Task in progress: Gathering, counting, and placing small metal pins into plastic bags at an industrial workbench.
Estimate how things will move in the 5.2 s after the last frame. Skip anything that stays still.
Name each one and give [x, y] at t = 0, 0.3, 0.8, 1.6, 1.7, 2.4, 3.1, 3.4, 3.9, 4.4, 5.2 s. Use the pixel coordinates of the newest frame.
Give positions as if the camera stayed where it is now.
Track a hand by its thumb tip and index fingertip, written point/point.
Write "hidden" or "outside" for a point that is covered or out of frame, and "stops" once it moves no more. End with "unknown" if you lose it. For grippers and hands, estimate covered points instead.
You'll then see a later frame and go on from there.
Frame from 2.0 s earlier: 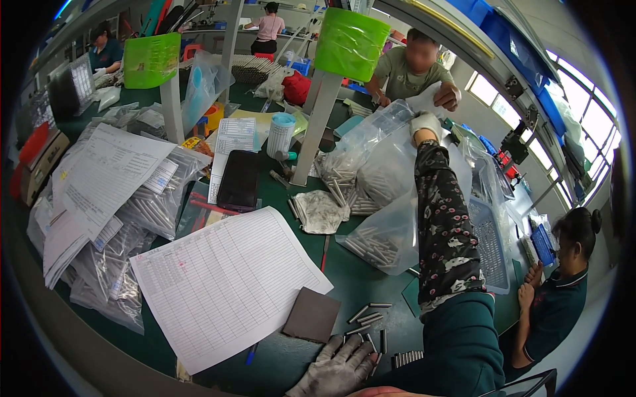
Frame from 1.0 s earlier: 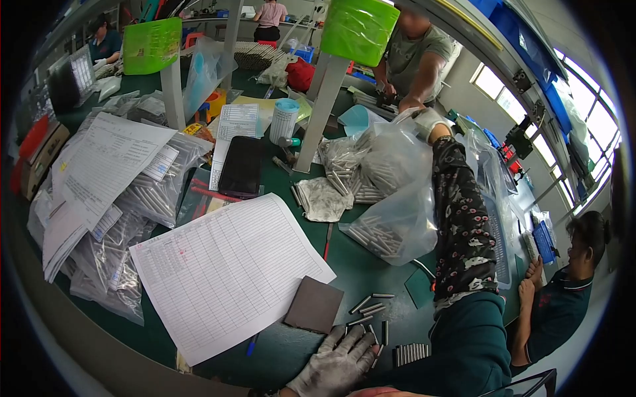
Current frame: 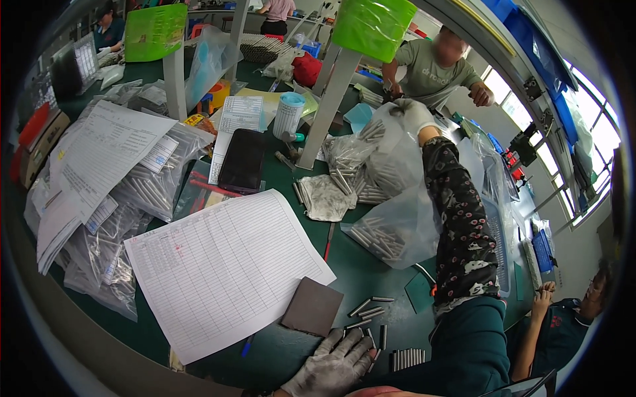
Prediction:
small clear zip bag of metal pins: [380, 126] [389, 98] [424, 119] [409, 296] [407, 300] [375, 297] [366, 296] [363, 296] [366, 303] [370, 308] [386, 302]
left hand: [367, 368]/[374, 352] [360, 364]/[365, 351] [357, 367]/[367, 336] [370, 302]/[375, 264] [373, 298]/[376, 266] [358, 286]/[351, 270] [356, 284]/[351, 272] [357, 281]/[347, 263] [349, 279]/[346, 270] [348, 280]/[344, 273] [340, 271]/[342, 258]
right hand: [390, 112]/[390, 106] [409, 82]/[408, 80] [443, 78]/[435, 84] [443, 250]/[426, 260] [443, 251]/[426, 263] [407, 252]/[393, 257] [389, 252]/[374, 251] [383, 255]/[370, 249] [391, 265]/[375, 259] [391, 272]/[375, 268] [423, 293]/[405, 275]

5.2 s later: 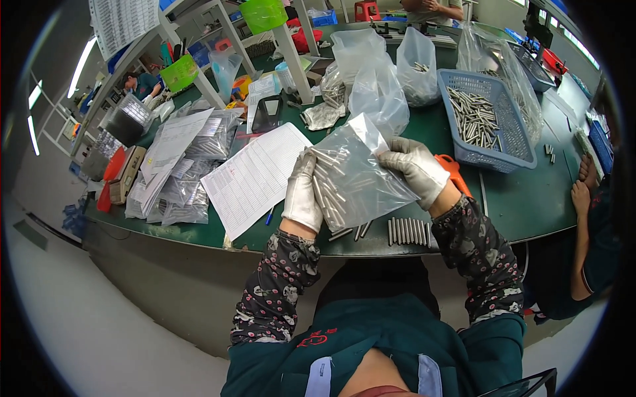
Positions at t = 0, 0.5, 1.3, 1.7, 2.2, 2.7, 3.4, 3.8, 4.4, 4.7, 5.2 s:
small clear zip bag of metal pins: [358, 176] [346, 162] [319, 161] [318, 162] [320, 163] [332, 168] [346, 173] [342, 174] [353, 164] [390, 112] [420, 56]
left hand: [309, 152]/[320, 149] [313, 191]/[350, 150] [301, 170]/[325, 162] [299, 172]/[320, 164] [303, 172]/[323, 165] [321, 174]/[332, 168] [332, 181]/[332, 168] [327, 181]/[332, 171] [341, 161]/[341, 155] [372, 106]/[375, 103] [398, 41]/[386, 29]
right hand: [375, 157]/[368, 150] [347, 123]/[343, 120] [378, 170]/[371, 163] [372, 175]/[369, 166] [375, 177]/[371, 169] [369, 183]/[365, 171] [369, 185]/[363, 175] [368, 188]/[363, 178] [366, 187]/[355, 178] [393, 144]/[385, 137] [416, 74]/[414, 78]

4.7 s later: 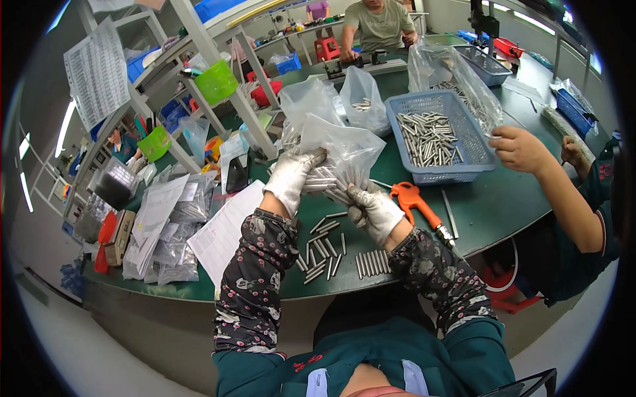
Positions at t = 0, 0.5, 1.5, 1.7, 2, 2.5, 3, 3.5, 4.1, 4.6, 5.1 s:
small clear zip bag of metal pins: [340, 157] [364, 92] [388, 95] [387, 95] [378, 91] [339, 119] [292, 131] [287, 138] [264, 151] [198, 216] [204, 218]
left hand: [321, 156]/[325, 152] [339, 83]/[329, 73] [372, 98]/[363, 84] [371, 101]/[362, 85] [363, 102]/[354, 88] [317, 99]/[325, 102] [249, 94]/[270, 104] [233, 113]/[248, 116] [213, 125]/[230, 122] [175, 162]/[181, 163] [181, 167]/[188, 179]
right hand: [347, 187]/[340, 181] [363, 111]/[362, 116] [387, 103]/[382, 108] [388, 102]/[383, 107] [384, 102]/[381, 105] [353, 129]/[352, 134] [342, 230]/[334, 227] outside [348, 391]/[334, 388] [375, 310]/[362, 315] [373, 314]/[358, 318]

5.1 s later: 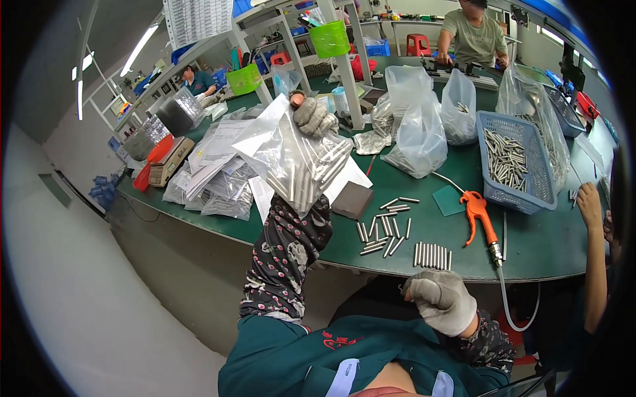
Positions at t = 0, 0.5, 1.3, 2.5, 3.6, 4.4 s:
small clear zip bag of metal pins: [294, 157] [303, 157] [306, 156] [310, 164] [412, 193] [401, 252]
left hand: [286, 102]/[293, 115] [291, 108]/[304, 107] [291, 119]/[296, 127] [284, 133]/[298, 130] [366, 166]/[380, 161] [411, 223]/[412, 213]
right hand: [422, 299]/[411, 297] [416, 308]/[405, 304] [411, 313]/[403, 311] [407, 312]/[397, 307] [431, 213]/[430, 199] [414, 232]/[412, 218]

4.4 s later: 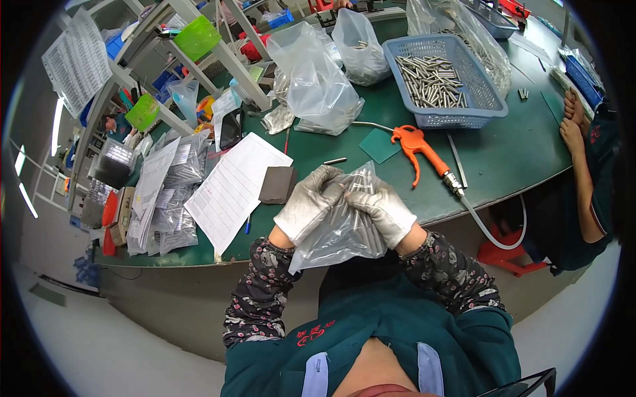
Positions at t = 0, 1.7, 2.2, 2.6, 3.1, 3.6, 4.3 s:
small clear zip bag of metal pins: [343, 220] [389, 247] [372, 228] [353, 192] [403, 82] [391, 31] [378, 37]
left hand: [341, 187]/[341, 175] [402, 186]/[397, 162] [382, 175]/[383, 169] [345, 152]/[352, 146] [402, 61]/[406, 61] [388, 31]/[391, 24] [372, 39]/[374, 31]
right hand: [345, 196]/[341, 181] [420, 199]/[400, 200] [392, 188]/[376, 182] [357, 149]/[341, 153] [410, 49]/[392, 48] [386, 13]/[377, 14] [371, 22]/[365, 23]

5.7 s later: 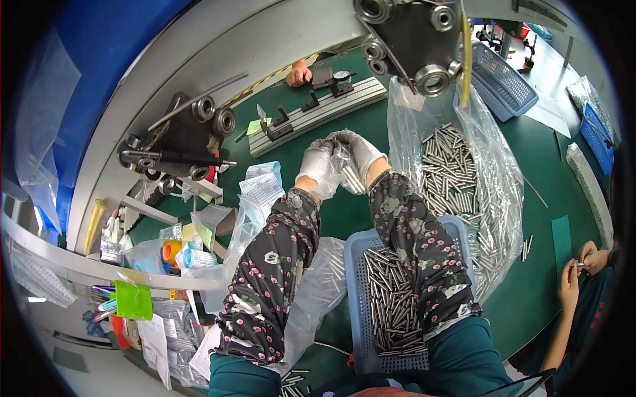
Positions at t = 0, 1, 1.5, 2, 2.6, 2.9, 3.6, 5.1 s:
small clear zip bag of metal pins: [344, 167] [259, 184] [227, 198] [227, 204] [213, 226] [213, 226] [213, 226] hidden
large open translucent bag of metal pins: [233, 279] [233, 279] [233, 279] [233, 279] [233, 279] [265, 260] [295, 258] [303, 263]
left hand: [336, 170]/[339, 147] [234, 160]/[242, 156] [203, 180]/[208, 183] [212, 181]/[213, 183] [198, 257]/[199, 251] [232, 281]/[237, 269] [294, 283]/[288, 260] [300, 291]/[296, 271]
right hand: [338, 134]/[328, 140] [300, 160]/[298, 174] [374, 169]/[366, 182] [415, 181]/[404, 193] [375, 206]/[371, 215] [376, 210]/[375, 217] [263, 209]/[283, 197] [260, 257]/[261, 255]

